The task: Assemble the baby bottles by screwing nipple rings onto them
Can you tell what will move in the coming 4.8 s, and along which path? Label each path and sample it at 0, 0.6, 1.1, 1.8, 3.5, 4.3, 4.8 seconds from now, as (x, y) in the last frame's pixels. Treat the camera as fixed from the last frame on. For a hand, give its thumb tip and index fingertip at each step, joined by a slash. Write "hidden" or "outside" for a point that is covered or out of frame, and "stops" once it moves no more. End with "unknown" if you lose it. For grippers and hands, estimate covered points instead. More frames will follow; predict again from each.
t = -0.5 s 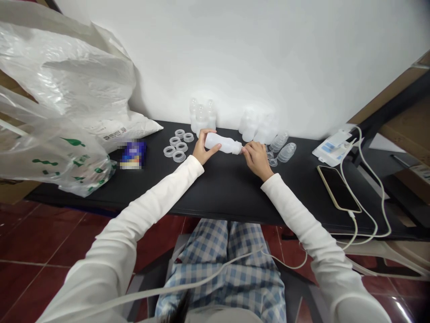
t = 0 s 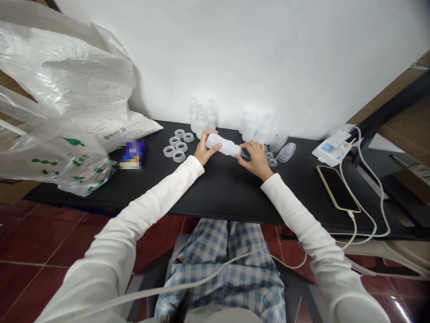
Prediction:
frosted baby bottle: (222, 144) (227, 153) (229, 154) (223, 145) hidden (220, 139) (224, 129)
screw ring with nipple: (238, 151) (244, 154) (248, 154) (239, 145) hidden (221, 126) (225, 119)
clear bottle cap: (290, 148) (290, 148) (290, 148) hidden (254, 152) (222, 120) (225, 115)
left hand: (221, 145)/(216, 134) (223, 162)/(223, 152) (226, 162)/(223, 159) (225, 150)/(219, 137) unknown
right hand: (236, 155)/(237, 149) (240, 154)/(237, 152) (247, 150)/(246, 158) (284, 134)/(289, 135) (257, 142)/(251, 146) (250, 147)/(247, 150) (255, 146)/(261, 162)

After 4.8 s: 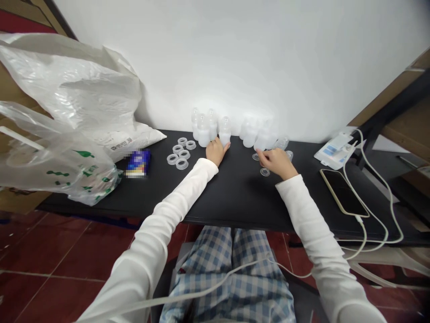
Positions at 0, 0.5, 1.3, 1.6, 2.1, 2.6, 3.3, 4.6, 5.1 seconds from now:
translucent screw ring: (184, 155) (184, 155) (184, 155) (184, 155) (227, 151) (225, 152) (237, 152) (238, 160) (238, 160)
clear silicone nipple: (256, 157) (256, 157) (256, 157) (255, 158) (244, 155) (242, 155) (242, 158) stops
left hand: (230, 142)/(221, 145) (230, 138)/(219, 139) (228, 153)/(226, 145) (209, 163)/(200, 153) (228, 162)/(231, 154) (225, 156)/(226, 152) (235, 147)/(231, 150) (241, 159)/(236, 157) (240, 160)/(237, 156)
right hand: (256, 152)/(263, 167) (258, 154)/(264, 171) (255, 159)/(259, 167) (263, 164)/(253, 164) (249, 153)/(242, 152) (246, 155)/(243, 152) (244, 155)/(245, 154) (238, 156)/(241, 158) (239, 156)/(242, 157)

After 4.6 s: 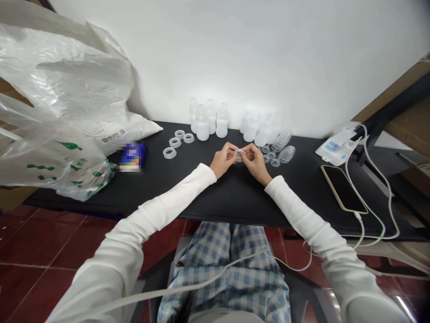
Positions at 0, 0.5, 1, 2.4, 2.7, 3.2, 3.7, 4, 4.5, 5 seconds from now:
translucent screw ring: (239, 155) (239, 155) (237, 154) (238, 154) (239, 154) (238, 156) (239, 154) (240, 156) (238, 156) (249, 146)
clear silicone nipple: (239, 156) (239, 155) (238, 154) (239, 154) (239, 153) (239, 155) (240, 153) (240, 155) (239, 155) (252, 147)
left hand: (242, 154)/(236, 152) (240, 154)/(237, 151) (237, 155)/(235, 151) (239, 154)/(236, 150) (238, 156)/(235, 151) (241, 153)/(236, 152) (239, 152)/(235, 150) (236, 154)/(237, 150) (237, 154)/(233, 151) (220, 151)/(223, 146)
right hand: (239, 151)/(242, 153) (239, 151)/(242, 152) (237, 153)/(240, 151) (236, 153)/(241, 150) (235, 155)/(240, 150) (238, 151)/(241, 151) (236, 154)/(243, 148) (243, 148)/(240, 147) (239, 152)/(239, 146) (247, 146)/(251, 143)

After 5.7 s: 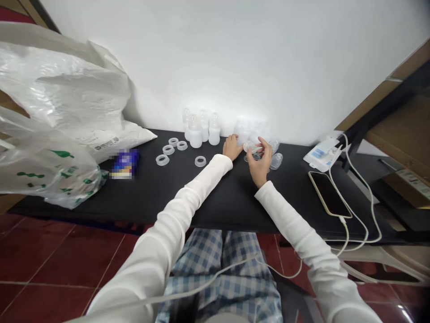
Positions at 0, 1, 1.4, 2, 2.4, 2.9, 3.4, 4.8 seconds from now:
translucent screw ring: (250, 148) (238, 150) (233, 153) stops
clear silicone nipple: (253, 149) (243, 151) (239, 154) stops
frosted baby bottle: (243, 137) (222, 151) (217, 150) stops
left hand: (243, 145)/(238, 138) (220, 157)/(217, 144) (217, 146)/(209, 144) (217, 144)/(211, 150) stops
right hand: (250, 148)/(257, 137) (238, 152)/(241, 148) (233, 158)/(238, 148) (239, 157)/(236, 152) (236, 159)/(235, 152) (235, 157)/(237, 149) (236, 159)/(234, 152) (234, 160)/(236, 152)

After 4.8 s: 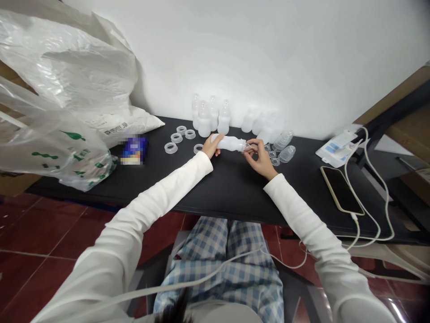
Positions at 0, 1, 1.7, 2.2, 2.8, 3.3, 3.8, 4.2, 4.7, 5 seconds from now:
translucent screw ring: (243, 145) (242, 148) (245, 151) (243, 148) (240, 145) (238, 141) (239, 141) (245, 150) (248, 151) (252, 154)
frosted baby bottle: (226, 143) (227, 143) (230, 142) (227, 140) (224, 138) (221, 136) (223, 137) (230, 146) (233, 149) (236, 153)
clear bottle cap: (290, 152) (290, 152) (290, 152) (290, 152) (290, 152) (283, 147) (277, 143) (255, 151) (255, 152) (258, 154)
left hand: (225, 132)/(222, 141) (226, 134)/(222, 140) (235, 143)/(227, 129) (227, 143)/(222, 128) (222, 136)/(216, 127) (219, 132)/(212, 126) (220, 133)/(213, 126) (229, 139)/(223, 137) (236, 144)/(226, 143) (239, 161)/(236, 147)
right hand: (244, 151)/(247, 144) (240, 155)/(242, 143) (249, 149)/(246, 156) (240, 155)/(242, 147) (254, 144)/(252, 144) (289, 145)/(295, 140) (274, 135)/(271, 137) (261, 143)/(256, 145) (262, 141)/(252, 144) (262, 137)/(255, 148)

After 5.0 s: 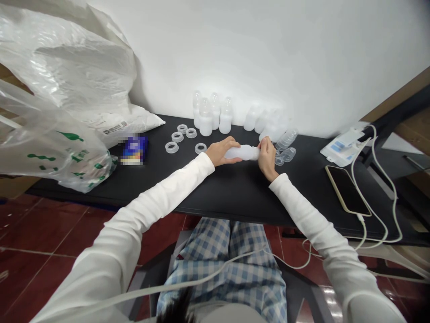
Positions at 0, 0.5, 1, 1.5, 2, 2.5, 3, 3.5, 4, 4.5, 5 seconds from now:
translucent screw ring: (255, 153) (252, 143) (224, 119) (214, 118) stops
translucent screw ring: (201, 148) (201, 148) hidden hidden hidden (231, 149) (230, 146) (237, 153) (239, 151) (237, 155) (237, 156)
frosted baby bottle: (239, 153) (236, 141) (218, 129) (213, 129) stops
clear bottle cap: (261, 153) (259, 146) (226, 113) (215, 112) stops
clear silicone nipple: hidden hidden hidden hidden hidden (253, 145) (242, 151) (238, 150) (240, 150) (237, 154) (238, 154)
left hand: (241, 160)/(238, 146) (237, 149)/(236, 133) (225, 136)/(216, 125) (216, 136)/(206, 119) (218, 152)/(217, 147) (232, 136)/(229, 146) (231, 134)/(226, 143) (239, 141)/(234, 146) (242, 150)/(239, 145) (241, 153)/(237, 149) (241, 151)/(237, 151)
right hand: (266, 136)/(258, 147) (250, 149)/(254, 139) (256, 144)/(255, 143) (258, 149)/(259, 147) (259, 150)/(258, 147) (261, 152)/(248, 145) (244, 148)/(242, 146) (240, 149)/(241, 148) (240, 148)/(241, 146) (237, 149)/(242, 152) (237, 150)/(243, 153)

